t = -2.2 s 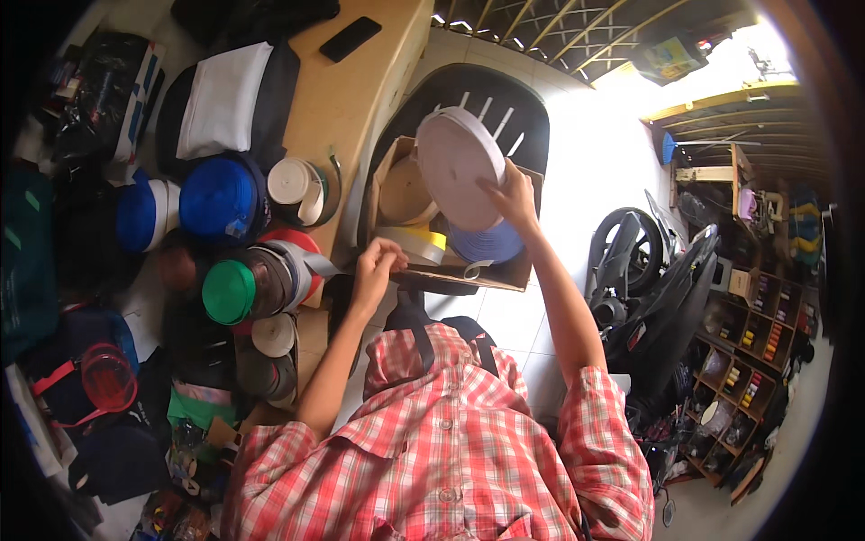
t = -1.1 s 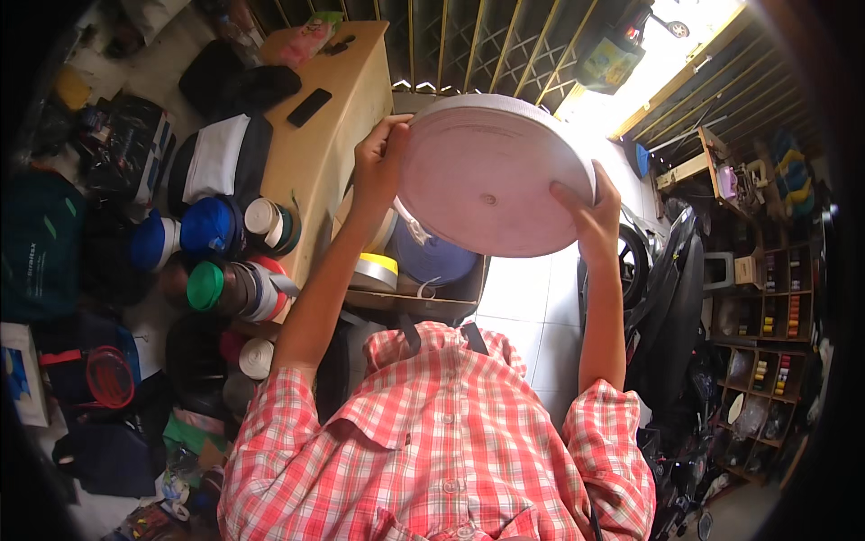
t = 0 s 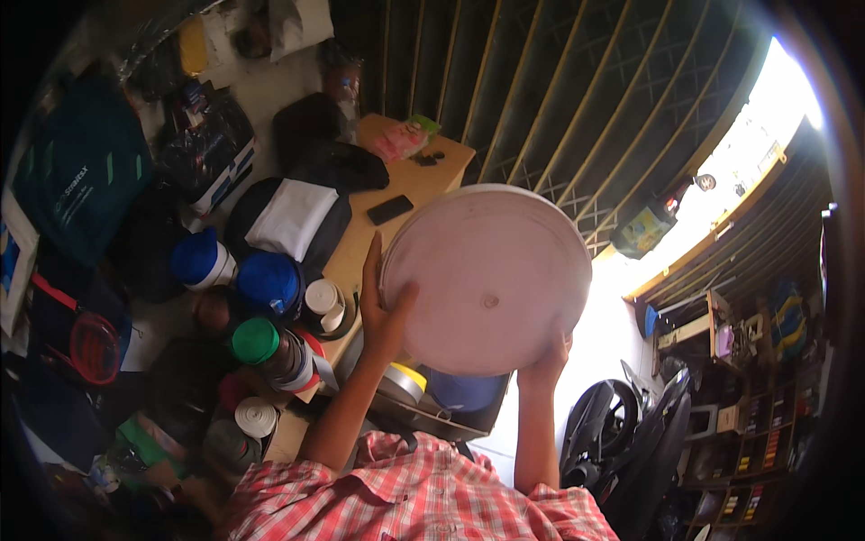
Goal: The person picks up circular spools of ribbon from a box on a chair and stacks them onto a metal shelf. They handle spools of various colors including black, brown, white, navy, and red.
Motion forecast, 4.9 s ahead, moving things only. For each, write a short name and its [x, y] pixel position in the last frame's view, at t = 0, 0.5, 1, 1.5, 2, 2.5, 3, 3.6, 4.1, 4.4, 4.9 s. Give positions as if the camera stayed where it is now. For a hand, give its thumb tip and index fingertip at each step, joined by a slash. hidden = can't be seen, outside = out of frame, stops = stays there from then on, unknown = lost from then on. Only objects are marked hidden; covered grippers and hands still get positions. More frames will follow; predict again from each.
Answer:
white ribbon spool: [487, 283] [472, 319] [344, 501] outside outside hidden hidden hidden hidden hidden hidden
left hand: [419, 283]/[381, 235] [414, 350]/[344, 291] outside/[265, 534] outside unknown
right hand: [558, 314]/[551, 298] [546, 329]/[526, 309] [411, 473]/[387, 447] outside outside unknown

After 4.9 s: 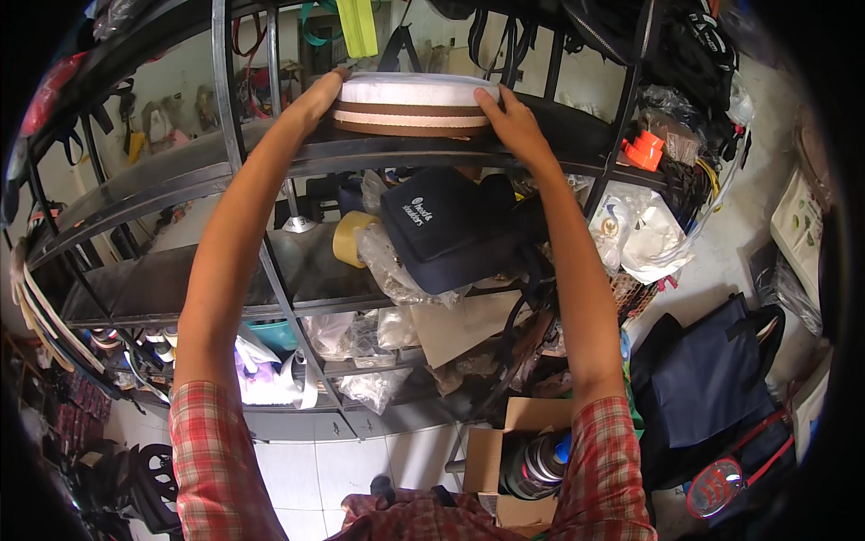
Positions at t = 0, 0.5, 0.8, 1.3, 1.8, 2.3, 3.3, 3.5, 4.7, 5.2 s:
left hand: [352, 67]/[357, 80] [382, 106]/[366, 66] [390, 119]/[373, 76] [378, 152]/[353, 100] [461, 452]/[438, 457] outside unknown
right hand: [478, 91]/[493, 89] [532, 107]/[527, 106] [507, 129]/[507, 120] [558, 219]/[548, 198] [515, 506]/[520, 508] outside unknown

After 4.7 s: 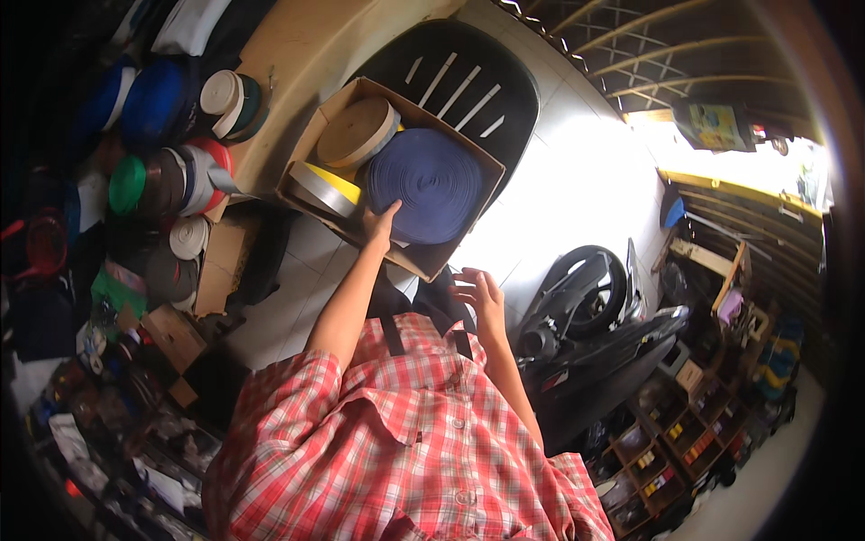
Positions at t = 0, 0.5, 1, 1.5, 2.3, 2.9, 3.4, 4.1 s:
navy ribbon spool: [424, 185] [424, 184] [413, 329] [378, 465] [563, 267] hidden hidden outside
left hand: [400, 201]/[385, 198] [397, 186]/[359, 157] [332, 273]/[316, 224] [252, 504]/[148, 310] [81, 232]/[141, 127] unknown
right hand: [482, 273]/[464, 270] [493, 225]/[487, 221] [411, 289]/[387, 199] [452, 363]/[494, 265] unknown

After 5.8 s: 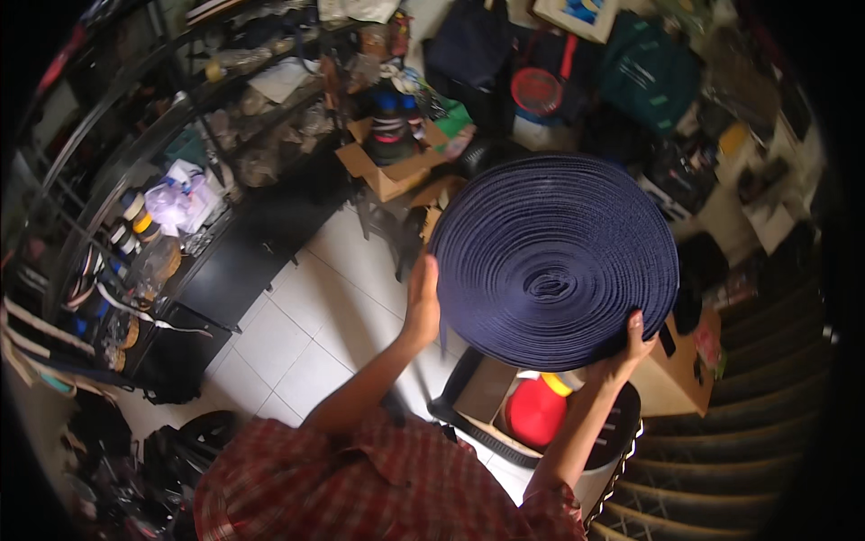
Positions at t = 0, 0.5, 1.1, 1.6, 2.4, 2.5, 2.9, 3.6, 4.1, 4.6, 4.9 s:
navy ribbon spool: [553, 265] [306, 180] [289, 96] [279, 31] outside outside [207, 1] [206, 4] outside outside outside
left hand: [423, 253]/[439, 238] [216, 187]/[222, 176] [226, 127]/[217, 119] [234, 46]/[217, 47] [172, 1]/[178, 2] [171, 2]/[175, 4] [165, 11]/[169, 12] [170, 8]/[174, 14] [162, 10]/[167, 9] outside outside
right hand: [633, 313]/[647, 287] [400, 175]/[404, 153] [360, 91]/[367, 85] [335, 21]/[342, 12] outside outside outside outside outside outside outside

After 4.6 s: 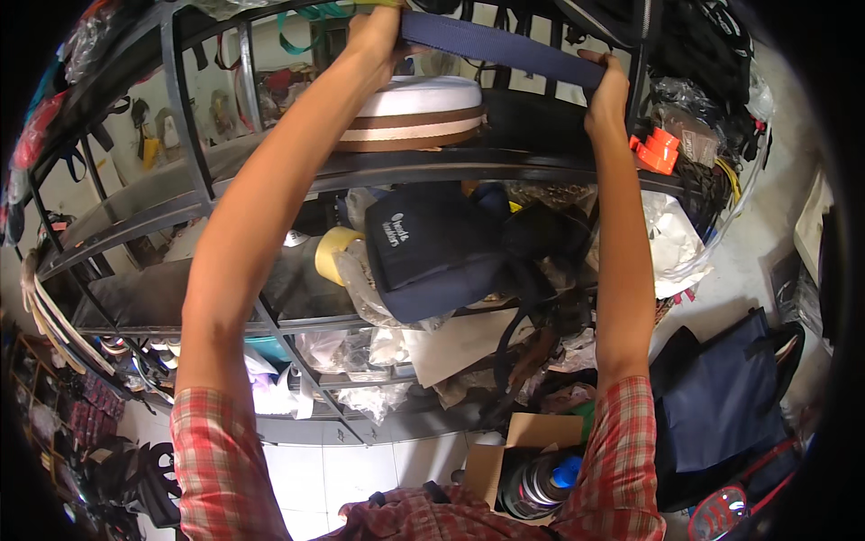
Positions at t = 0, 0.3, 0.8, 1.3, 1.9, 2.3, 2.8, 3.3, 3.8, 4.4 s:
white ribbon spool: [416, 97] [416, 97] [416, 97] [416, 97] [416, 97] [416, 97] [416, 97] [416, 97] [416, 97] [383, 94]
navy ribbon spool: [497, 49] [534, 56] [533, 76] [558, 88] [527, 94] [524, 92] [529, 93] [531, 97] [525, 99] [527, 81]
stack of brown and pink ribbon spools: [409, 131] [409, 131] [409, 131] [409, 131] [409, 131] [409, 131] [409, 131] [409, 131] [409, 131] [391, 127]
left hand: outside/[401, 11] [442, 8]/[454, 12] [459, 6]/[477, 25] [528, 63]/[471, 72] [353, 130]/[351, 88] [328, 120]/[347, 84] [413, 66]/[431, 49] [441, 77]/[448, 66] [434, 57]/[445, 59] [418, 156]/[446, 99]
right hand: [603, 52]/[574, 47] [627, 60]/[603, 54] [608, 83]/[568, 72] [590, 104]/[570, 114] [505, 83]/[449, 58] [495, 77]/[431, 68] [499, 78]/[461, 64] [492, 72]/[462, 52] [494, 78]/[450, 57] [502, 58]/[476, 35]

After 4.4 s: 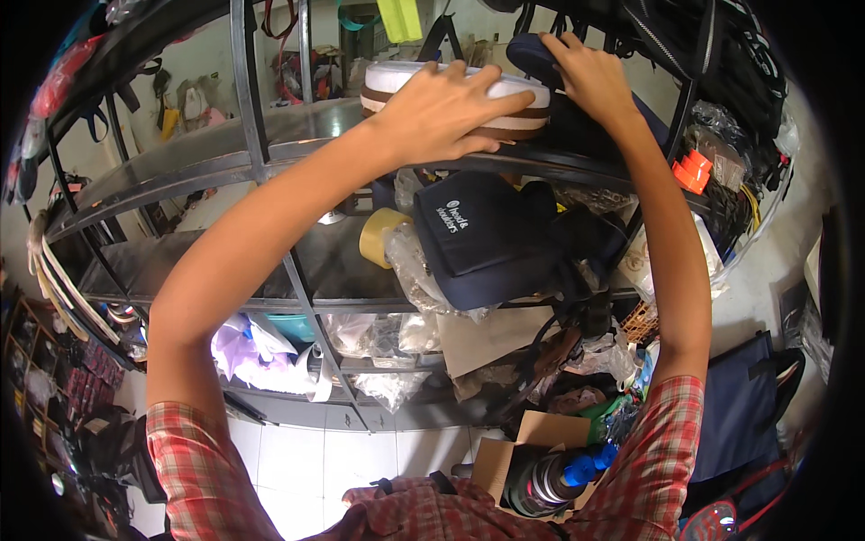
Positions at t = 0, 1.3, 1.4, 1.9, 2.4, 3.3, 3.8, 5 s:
white ribbon spool: [457, 80] [392, 82] [393, 80] [389, 67] [386, 59] [466, 23] [477, 55] hidden
navy ribbon spool: [588, 89] [569, 88] [570, 88] [572, 91] [566, 88] [435, 122] [453, 128] [463, 133]
stack of brown and pink ribbon spools: [456, 114] [400, 116] [395, 116] [396, 98] [398, 94] [462, 56] [471, 82] [470, 91]
left hand: [486, 146]/[521, 95] [360, 135]/[399, 71] [339, 145]/[390, 65] [357, 119]/[406, 90] [366, 99]/[424, 63] [402, 69]/[459, 6] [426, 90]/[484, 51] [440, 107]/[383, 30]
right hand: [566, 64]/[546, 38] [568, 85]/[543, 57] [570, 86]/[543, 57] [578, 89]/[544, 57] [592, 100]/[553, 66] [423, 139]/[401, 135] [478, 169]/[447, 144] [557, 80]/[551, 68]

